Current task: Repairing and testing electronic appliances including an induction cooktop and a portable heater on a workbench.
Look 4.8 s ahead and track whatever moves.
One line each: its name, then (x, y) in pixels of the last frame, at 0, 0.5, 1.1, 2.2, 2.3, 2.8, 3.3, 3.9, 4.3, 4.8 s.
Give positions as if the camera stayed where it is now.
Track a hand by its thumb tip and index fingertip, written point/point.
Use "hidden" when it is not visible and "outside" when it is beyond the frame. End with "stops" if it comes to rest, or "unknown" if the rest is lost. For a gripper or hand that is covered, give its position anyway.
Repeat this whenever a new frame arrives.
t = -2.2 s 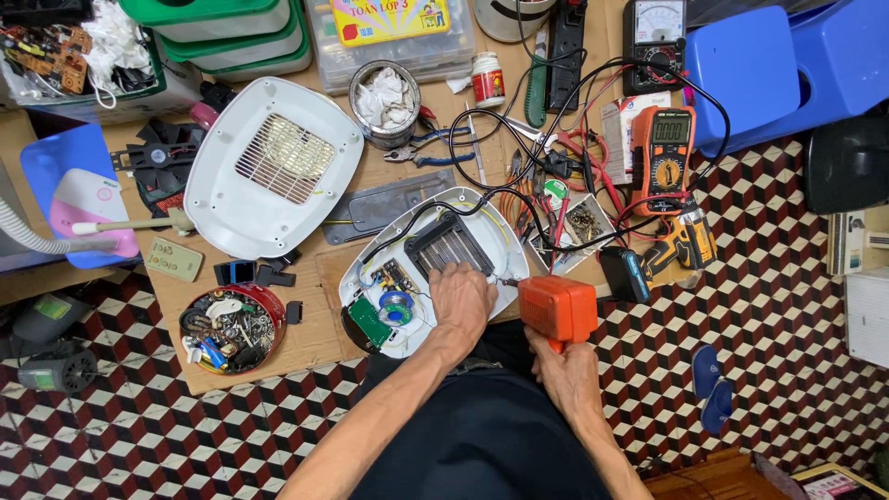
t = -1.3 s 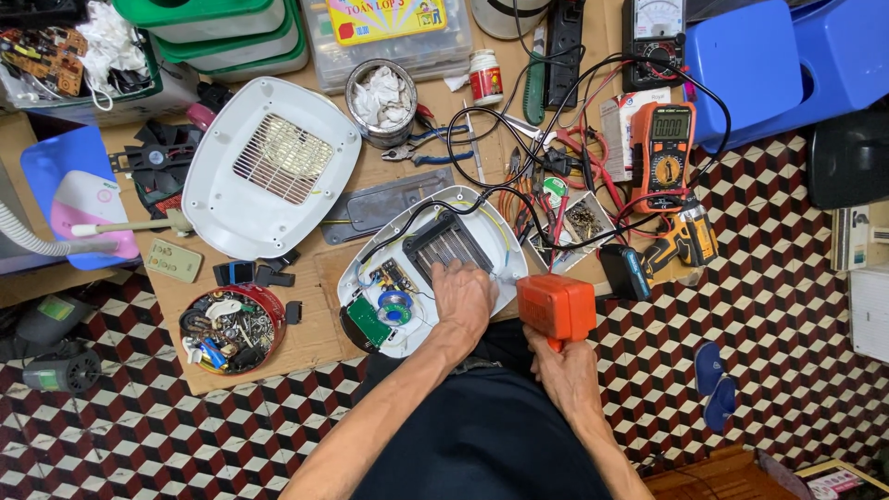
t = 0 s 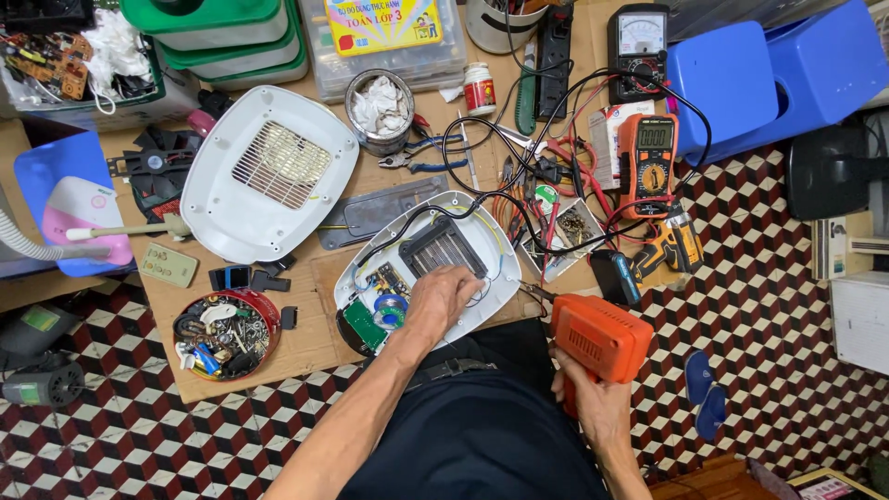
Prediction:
orange soldering gun: (599, 337) (614, 345) (564, 315) (586, 324) (589, 323) (618, 317) (638, 244) (629, 243) (656, 290) (561, 317)
right hand: (559, 351)/(555, 353) (574, 358)/(566, 362) (537, 341)/(535, 350) (559, 334)/(543, 332) (561, 332)/(544, 331) (587, 323)/(568, 320) (604, 259)/(596, 270) (597, 258)/(590, 275) (613, 302)/(604, 310) (535, 344)/(533, 354)

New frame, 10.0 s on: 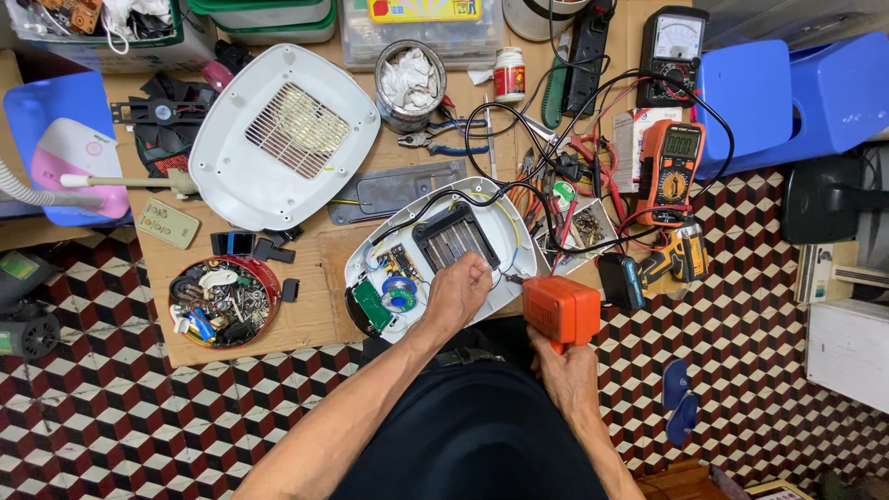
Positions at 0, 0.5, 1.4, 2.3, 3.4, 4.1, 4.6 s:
orange soldering gun: (561, 308) (561, 308) (607, 331) (563, 310) stops
right hand: (534, 331)/(534, 350) (533, 332)/(534, 350) (562, 343)/(558, 342) (536, 332)/(535, 348) (534, 331)/(534, 343) stops

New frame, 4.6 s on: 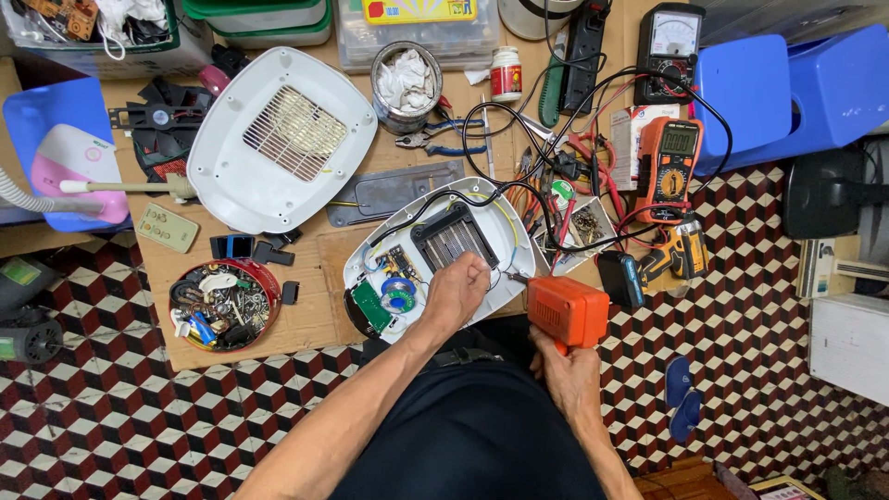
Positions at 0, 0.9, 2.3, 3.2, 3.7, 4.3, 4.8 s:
orange soldering gun: (567, 310) (562, 309) (562, 306) (569, 313) (600, 321) (598, 296) (583, 254)
right hand: (537, 331)/(534, 339) (535, 332)/(534, 349) (534, 329)/(534, 352) (538, 335)/(537, 348) (559, 343)/(560, 343) (571, 328)/(574, 332) (574, 293)/(582, 308)

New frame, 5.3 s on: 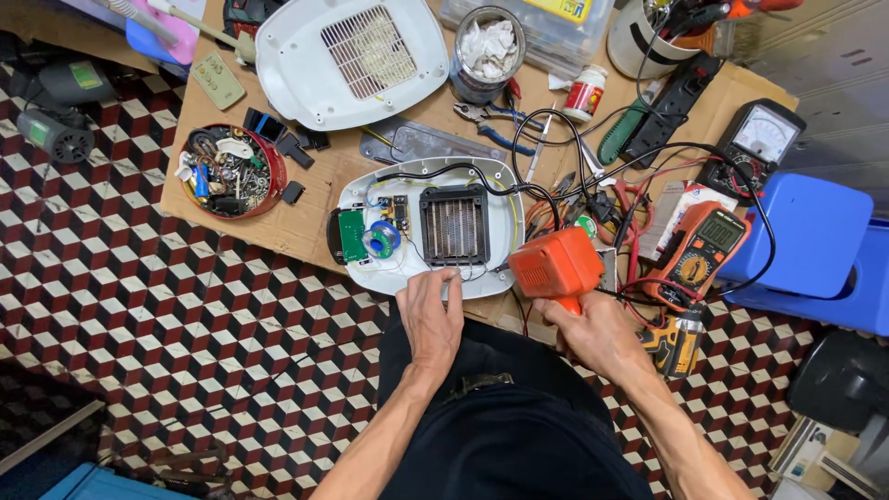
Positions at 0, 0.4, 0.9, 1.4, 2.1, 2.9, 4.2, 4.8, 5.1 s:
orange soldering gun: (557, 265) (549, 260) (553, 253) (542, 253) stops
right hand: (541, 302)/(554, 323) (537, 298)/(555, 323) (536, 290)/(547, 312) (526, 290)/(545, 314) stops

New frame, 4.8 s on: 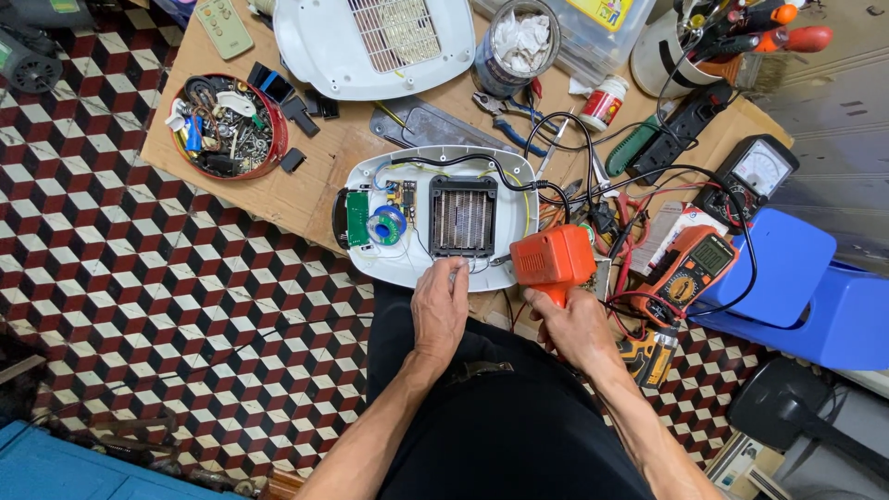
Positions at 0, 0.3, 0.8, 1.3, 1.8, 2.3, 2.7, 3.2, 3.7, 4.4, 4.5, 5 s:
orange soldering gun: (553, 258) (552, 260) (549, 258) (547, 260) (547, 259) (547, 258) (545, 257) (545, 257) (546, 258) (556, 265) (565, 271) (568, 298)
right hand: (529, 293)/(538, 319) (528, 293)/(542, 322) (523, 290)/(533, 319) (518, 291)/(527, 319) (519, 290)/(525, 318) (518, 288)/(525, 316) (518, 288)/(524, 317) (518, 288)/(524, 315) (517, 289)/(523, 316) (523, 294)/(527, 320) (532, 298)/(533, 324) (538, 324)/(536, 341)

